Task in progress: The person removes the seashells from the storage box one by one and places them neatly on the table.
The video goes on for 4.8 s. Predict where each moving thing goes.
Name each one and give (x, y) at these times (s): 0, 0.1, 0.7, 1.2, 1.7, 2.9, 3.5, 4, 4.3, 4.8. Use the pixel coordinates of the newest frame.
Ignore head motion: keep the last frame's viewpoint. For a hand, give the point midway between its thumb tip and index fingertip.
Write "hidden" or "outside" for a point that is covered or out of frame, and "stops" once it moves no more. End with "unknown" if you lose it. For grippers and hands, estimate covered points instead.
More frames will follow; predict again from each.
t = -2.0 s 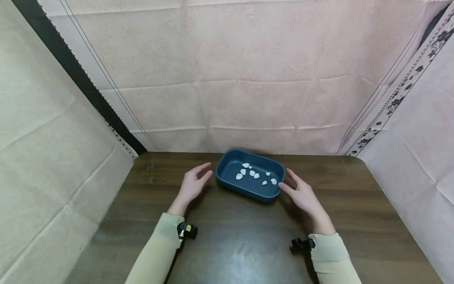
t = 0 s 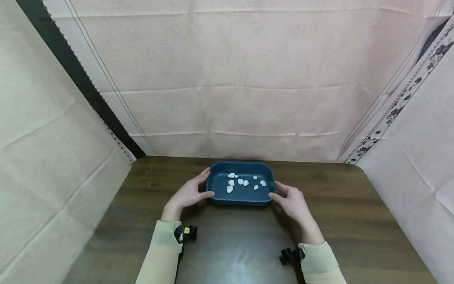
white seashell: (231, 175) (231, 175) (231, 175) (231, 175) (223, 176) (220, 174) (223, 175) (241, 171) (256, 171) (285, 183)
right hand: (271, 187) (270, 188) (248, 175) (230, 175) (227, 177) (225, 177) (227, 177) (243, 173) (259, 171) (285, 183)

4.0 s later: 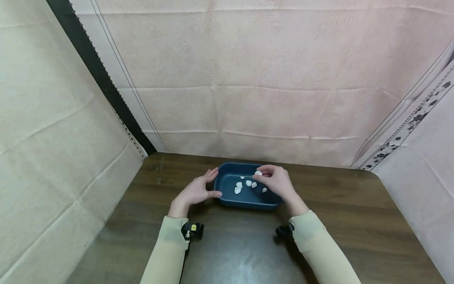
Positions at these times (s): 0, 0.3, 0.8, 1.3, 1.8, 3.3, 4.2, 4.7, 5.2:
white seashell: (258, 173) (274, 174) (301, 187) (296, 197) stops
right hand: (254, 174) (271, 172) (297, 186) (293, 197) (292, 199) (292, 200) (291, 196) (293, 184) (246, 183)

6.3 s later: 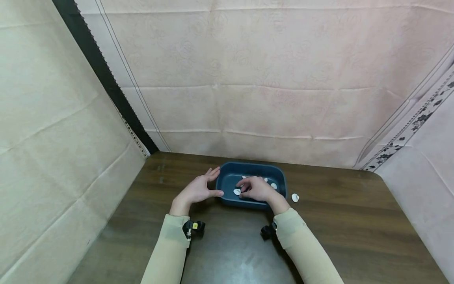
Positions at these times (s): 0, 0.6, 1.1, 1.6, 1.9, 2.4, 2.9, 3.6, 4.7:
white seashell: (237, 192) (236, 192) (236, 192) (247, 178) (267, 175) (305, 178) (313, 190) (305, 195) (303, 196)
right hand: (236, 191) (233, 193) (233, 193) (244, 179) (264, 176) (301, 179) (310, 190) (302, 196) (300, 197)

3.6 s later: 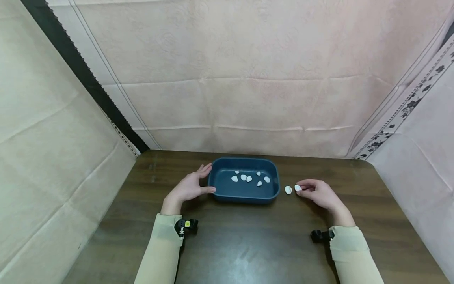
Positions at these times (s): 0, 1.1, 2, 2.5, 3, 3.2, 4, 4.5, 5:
right hand: (295, 189) (293, 190) (295, 190) (296, 190) (296, 189) (296, 189) (299, 187) (277, 173) (238, 176)

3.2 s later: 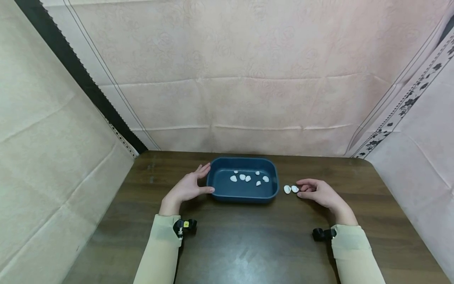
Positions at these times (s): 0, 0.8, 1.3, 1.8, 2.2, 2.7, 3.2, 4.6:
right hand: (295, 189) (298, 186) (276, 173) (236, 176) (231, 178) (229, 182) stops

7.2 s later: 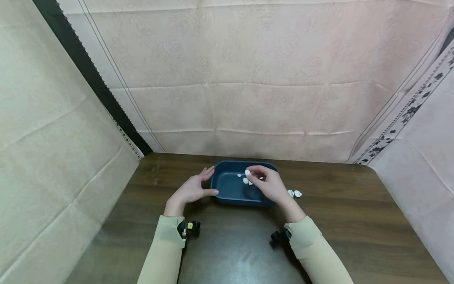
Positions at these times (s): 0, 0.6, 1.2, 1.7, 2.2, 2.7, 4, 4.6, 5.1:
white seashell: (248, 173) (280, 175) (294, 176) (304, 179) (308, 189) (306, 192) (305, 192) (305, 193) hidden
right hand: (245, 173) (278, 175) (291, 176) (302, 179) (306, 189) (304, 192) stops

